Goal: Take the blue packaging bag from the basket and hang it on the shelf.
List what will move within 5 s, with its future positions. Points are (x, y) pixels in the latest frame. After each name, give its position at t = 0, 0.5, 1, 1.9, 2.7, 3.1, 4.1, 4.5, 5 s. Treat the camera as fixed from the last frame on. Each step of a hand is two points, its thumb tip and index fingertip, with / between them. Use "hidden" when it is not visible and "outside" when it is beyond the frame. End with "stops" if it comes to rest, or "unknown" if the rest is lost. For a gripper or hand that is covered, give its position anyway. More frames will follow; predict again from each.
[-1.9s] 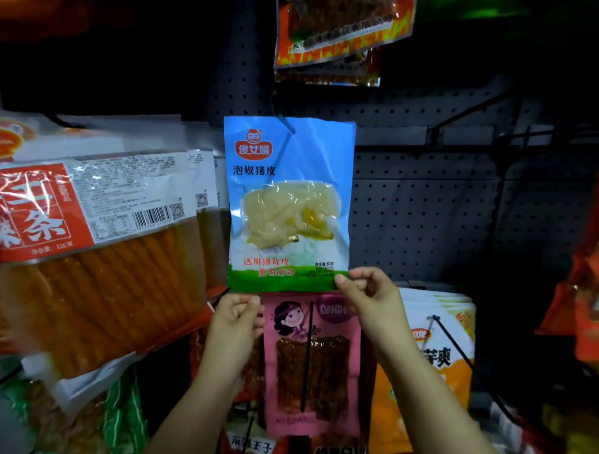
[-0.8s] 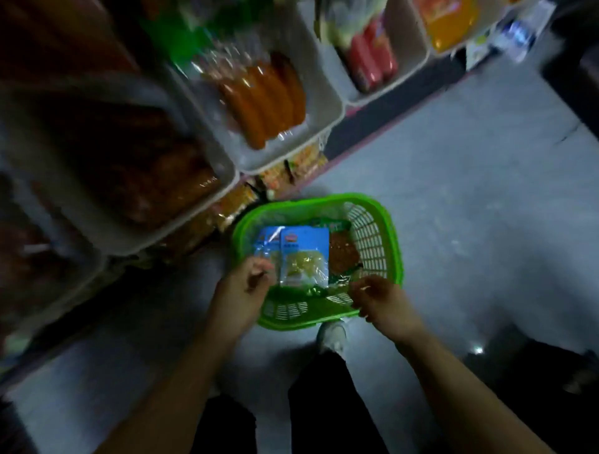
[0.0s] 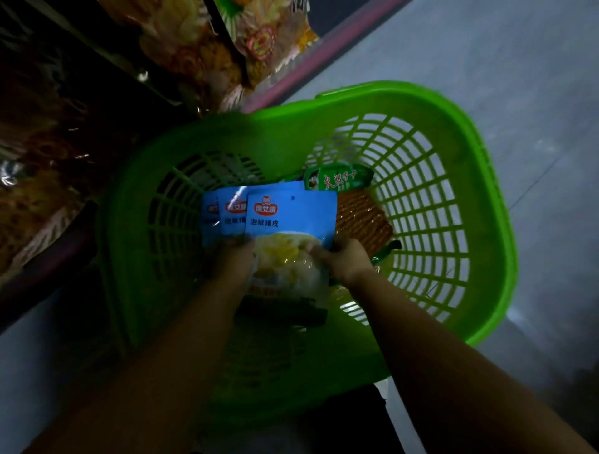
blue pickled pork skin snack bag: (288, 255) (335, 253) hidden hidden hidden hidden hidden hidden hidden
blue pickled pork skin snack bag: (238, 229) (270, 246) hidden hidden hidden hidden hidden hidden hidden
left hand: (251, 235)/(246, 241) (272, 227)/(273, 233) unknown
right hand: (306, 244)/(318, 245) (353, 233)/(365, 227) unknown

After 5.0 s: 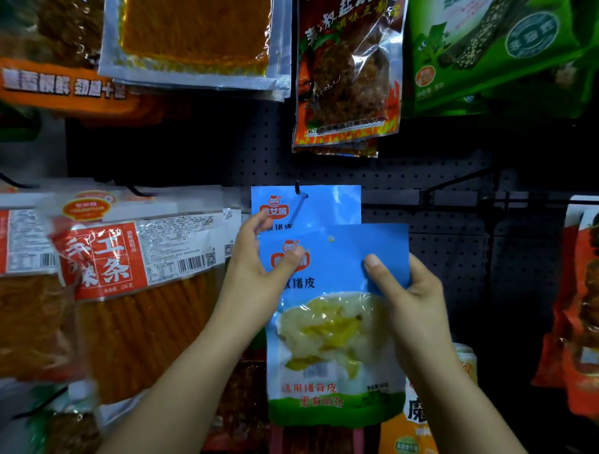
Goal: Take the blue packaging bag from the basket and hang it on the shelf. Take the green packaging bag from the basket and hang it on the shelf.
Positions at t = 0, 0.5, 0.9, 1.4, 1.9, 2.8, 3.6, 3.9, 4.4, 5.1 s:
blue pickled pork skin snack bag: (335, 325) (308, 301) (295, 277) (303, 274) (304, 266) hidden hidden hidden hidden hidden
left hand: (300, 244)/(276, 211) (273, 210)/(280, 216) (264, 185)/(261, 183) (275, 239)/(263, 231) (279, 263)/(262, 253) outside outside outside outside outside
right hand: (367, 255)/(362, 248) (338, 189)/(345, 207) (329, 174)/(327, 185) (330, 184)/(340, 203) (344, 236)/(354, 240) outside unknown

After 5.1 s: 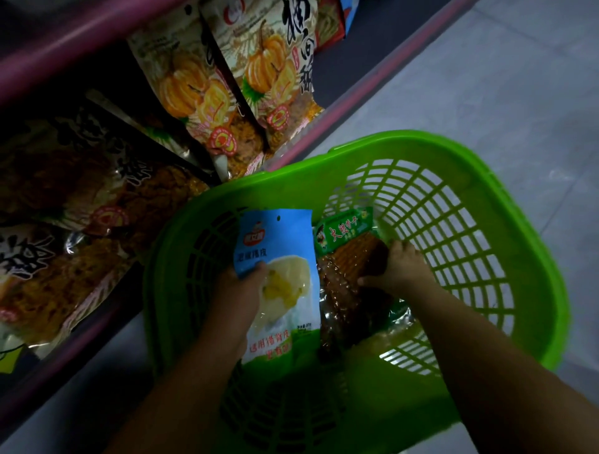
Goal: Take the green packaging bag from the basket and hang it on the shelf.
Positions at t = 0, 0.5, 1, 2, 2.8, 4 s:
green dried tofu snack bag: (360, 276) (374, 275) hidden hidden hidden hidden
left hand: (265, 262)/(266, 264) (278, 267)/(266, 264) unknown
right hand: (359, 281)/(394, 240) (378, 263)/(396, 247) unknown

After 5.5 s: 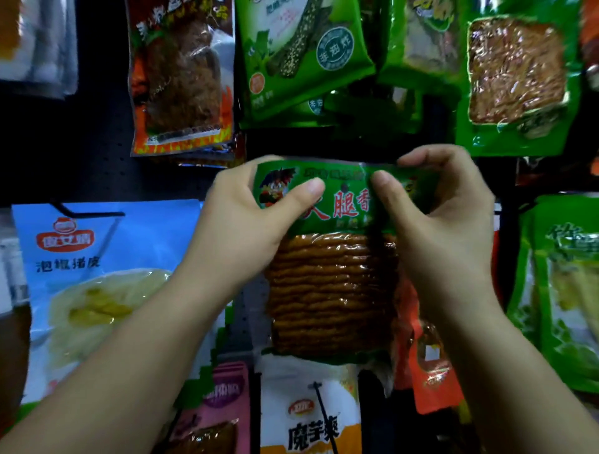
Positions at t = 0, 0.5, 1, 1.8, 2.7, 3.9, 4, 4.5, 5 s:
green dried tofu snack bag: (332, 271) (357, 235) (351, 253) (312, 252) (302, 263) stops
left hand: (319, 180)/(323, 185) (332, 132)/(333, 121) (320, 151)/(322, 143) (287, 216)/(277, 222) (277, 322)/(264, 315) outside outside outside outside
right hand: (377, 169)/(401, 161) (392, 117)/(417, 105) (370, 144)/(376, 128) (332, 223)/(334, 225) (329, 329)/(340, 313) unknown

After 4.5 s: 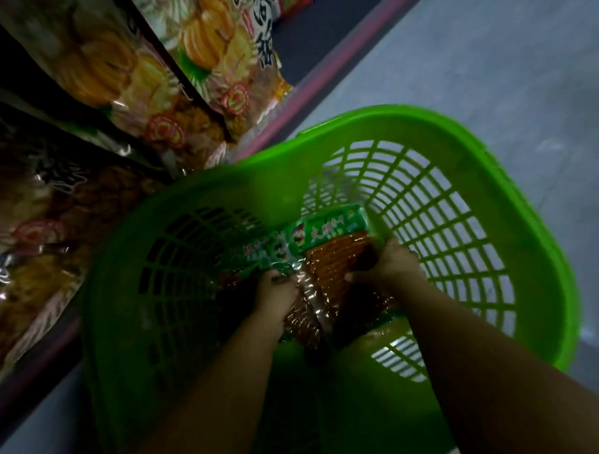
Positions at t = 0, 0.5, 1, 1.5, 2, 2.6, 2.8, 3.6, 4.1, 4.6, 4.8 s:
green dried tofu snack bag: (344, 273) (358, 276) hidden hidden hidden hidden hidden hidden hidden hidden hidden
green dried tofu snack bag: (298, 298) (267, 309) hidden hidden hidden hidden hidden hidden hidden hidden hidden
left hand: (297, 278)/(288, 274) (237, 300)/(242, 292) unknown
right hand: (344, 281)/(384, 249) (365, 273)/(372, 249) unknown

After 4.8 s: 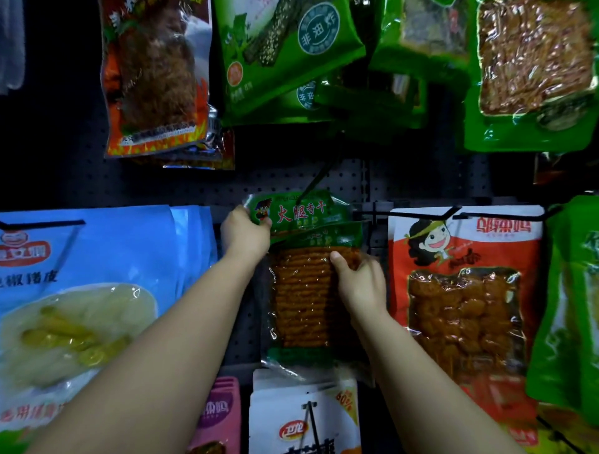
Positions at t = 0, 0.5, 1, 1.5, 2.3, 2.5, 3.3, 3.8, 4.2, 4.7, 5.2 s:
green dried tofu snack bag: (314, 298) (310, 324) (318, 348) (337, 299) (319, 289) (306, 284) (295, 264) (296, 262) (300, 264) hidden hidden
left hand: (267, 217)/(255, 214) (297, 245)/(291, 240) (304, 202)/(293, 214) (330, 116)/(308, 148) (314, 163)/(303, 174) (293, 193)/(256, 175) (267, 244)/(250, 243) (255, 289)/(254, 296) (248, 381)/(243, 379) outside unknown
right hand: (336, 247)/(342, 254) (332, 277)/(335, 277) (361, 222)/(367, 211) (395, 136)/(385, 156) (371, 183)/(371, 173) (352, 208)/(356, 217) (324, 246)/(335, 251) (320, 292)/(322, 302) (332, 390)/(340, 375) unknown

